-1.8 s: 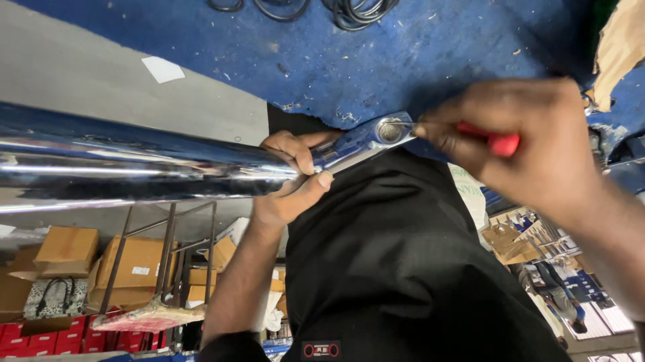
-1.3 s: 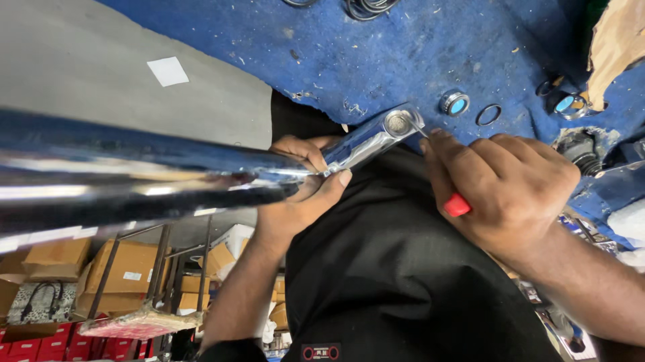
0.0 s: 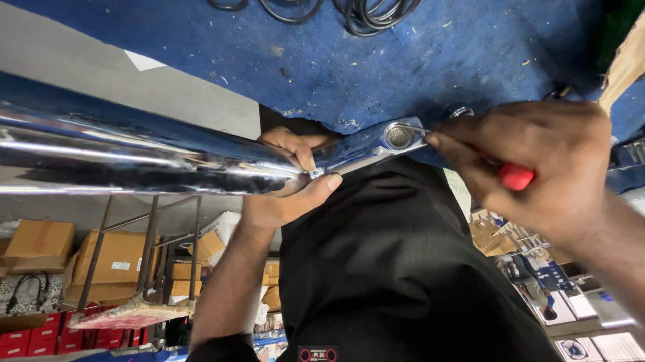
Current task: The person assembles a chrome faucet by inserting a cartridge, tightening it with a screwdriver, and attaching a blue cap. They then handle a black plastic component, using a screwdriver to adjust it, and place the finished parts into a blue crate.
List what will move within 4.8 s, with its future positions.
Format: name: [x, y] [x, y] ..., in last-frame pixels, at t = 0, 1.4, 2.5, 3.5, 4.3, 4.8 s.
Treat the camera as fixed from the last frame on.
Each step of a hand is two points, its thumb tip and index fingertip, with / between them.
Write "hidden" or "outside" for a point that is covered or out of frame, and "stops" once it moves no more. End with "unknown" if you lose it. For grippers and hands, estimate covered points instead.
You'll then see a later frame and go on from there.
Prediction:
tall chrome faucet: [202, 159] [401, 272] [432, 263] [410, 271] [399, 261] [400, 262]
red T-handle hex key: [506, 171] [361, 126] [423, 143] [418, 137] [392, 181] [372, 183]
left hand: [331, 182]/[304, 166] [351, 195]/[345, 207] [346, 194]/[339, 200] [325, 187]/[323, 196] [329, 178]/[318, 186] [325, 176]/[315, 184]
right hand: [444, 141]/[455, 136] [388, 144]/[405, 129] [382, 109]/[391, 109] [386, 122]/[406, 124] [378, 133]/[390, 137] [382, 155]/[383, 132]

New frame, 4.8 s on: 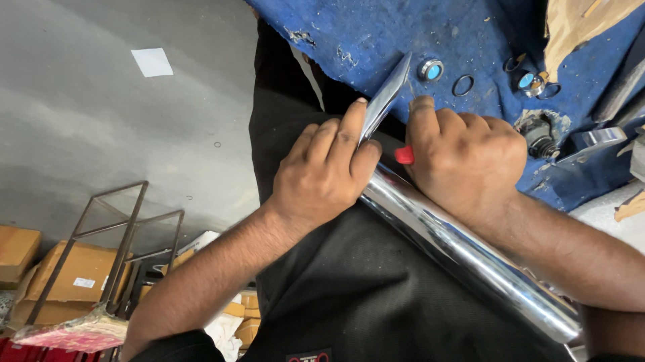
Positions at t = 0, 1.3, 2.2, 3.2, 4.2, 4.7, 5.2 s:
tall chrome faucet: [428, 223] [212, 122] [323, 222] [372, 221] [431, 205] [424, 221] [374, 222]
red T-handle hex key: [405, 153] [483, 84] [419, 76] [405, 104] [415, 149] [470, 86] [494, 64]
left hand: [368, 136]/[355, 145] [352, 143]/[329, 133] [342, 135]/[333, 139] [340, 131]/[339, 132] [371, 143]/[359, 140] [362, 143]/[354, 145] [353, 140]/[348, 141]
right hand: [418, 127]/[425, 104] [436, 82]/[442, 77] [431, 72]/[440, 81] [411, 114]/[424, 98] [411, 89]/[421, 89] [436, 85]/[446, 82] [442, 96]/[448, 88]

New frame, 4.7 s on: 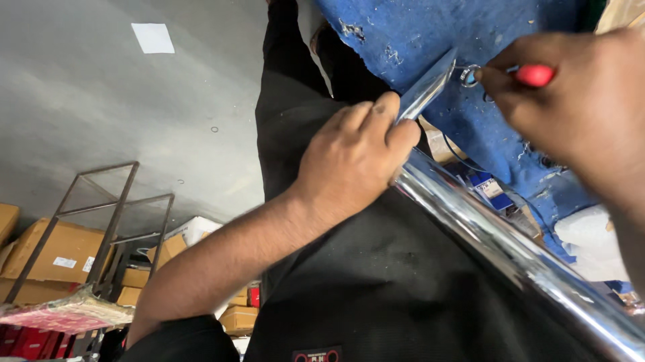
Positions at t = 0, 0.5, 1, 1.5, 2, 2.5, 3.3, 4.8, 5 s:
tall chrome faucet: [469, 219] [411, 218] [379, 223] [365, 223] [481, 232] [437, 210] [333, 210] [458, 215] [467, 222]
red T-handle hex key: [528, 74] [554, 51] [539, 66] [474, 129] [464, 136] [532, 50] [547, 76] [494, 88] [449, 138]
left hand: [402, 133]/[394, 136] [391, 130]/[387, 131] [386, 135]/[378, 138] [387, 129]/[389, 139] [409, 151]/[411, 140] [402, 127]/[402, 128] [399, 139]/[383, 141] [412, 128]/[408, 132] [411, 131]/[412, 130]
right hand: [488, 73]/[499, 69] [491, 85]/[497, 76] [472, 80]/[478, 80] [449, 85]/[458, 91] [468, 80]/[482, 98] [493, 72]/[510, 59] [475, 81]/[482, 84] [486, 103]/[504, 92] [471, 121]/[487, 104]

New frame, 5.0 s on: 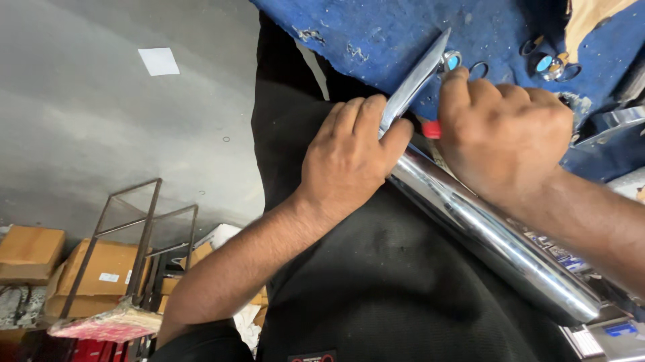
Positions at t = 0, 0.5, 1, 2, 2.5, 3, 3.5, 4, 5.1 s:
tall chrome faucet: [459, 211] [453, 214] [471, 192] [301, 265] outside outside hidden [470, 190] outside
red T-handle hex key: [432, 128] [513, 64] [434, 128] [488, 70] [511, 53] stops
left hand: [392, 125]/[393, 125] [395, 124]/[393, 123] [409, 134]/[398, 127] [356, 176]/[338, 188] outside unknown
right hand: [452, 109]/[465, 89] [469, 66]/[481, 59] [432, 105]/[460, 66] [492, 102]/[511, 61] [469, 86]/[469, 59] [464, 87]/[485, 51] [470, 88]/[476, 67] [499, 41]/[500, 3] unknown

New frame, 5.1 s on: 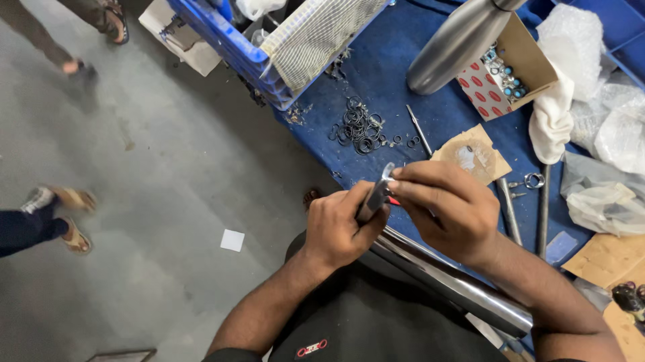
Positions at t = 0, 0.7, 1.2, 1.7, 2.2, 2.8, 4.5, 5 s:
tall chrome faucet: [418, 261] [411, 256] [405, 238] [453, 216] [272, 181] [287, 217] hidden outside
chrome aerator cap with blue center: [389, 187] [408, 194] [417, 198] [404, 218] hidden hidden hidden hidden
left hand: [387, 206]/[381, 193] [387, 213]/[382, 197] [397, 210]/[391, 195] [404, 217]/[391, 189] [267, 125]/[263, 116] [302, 190]/[312, 188] unknown
right hand: [397, 191]/[397, 181] [416, 181]/[415, 204] [417, 201]/[416, 213] [400, 230]/[405, 214] [459, 220]/[466, 216] [417, 234]/[435, 214] [452, 172]/[478, 158] [431, 182]/[455, 167]

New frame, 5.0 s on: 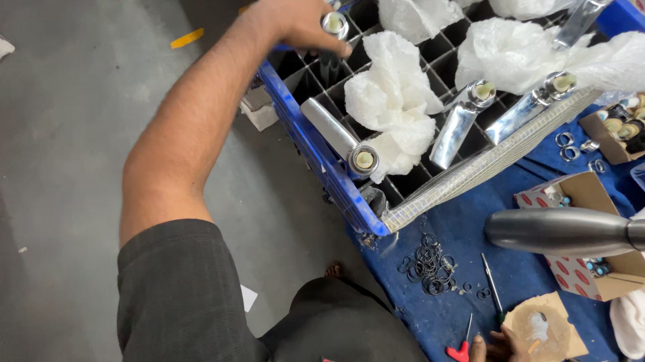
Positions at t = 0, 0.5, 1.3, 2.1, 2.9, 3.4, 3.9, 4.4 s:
tall chrome faucet: [332, 42] [364, 29] [364, 29] [364, 29] [364, 29] [364, 29] [364, 29] hidden
white bubble wrap bag: [418, 16] hidden hidden [424, 2] outside outside outside outside
right hand: [480, 326]/[507, 320] [484, 355]/[512, 346] outside [451, 339]/[495, 348] [506, 313]/[540, 304] outside outside outside

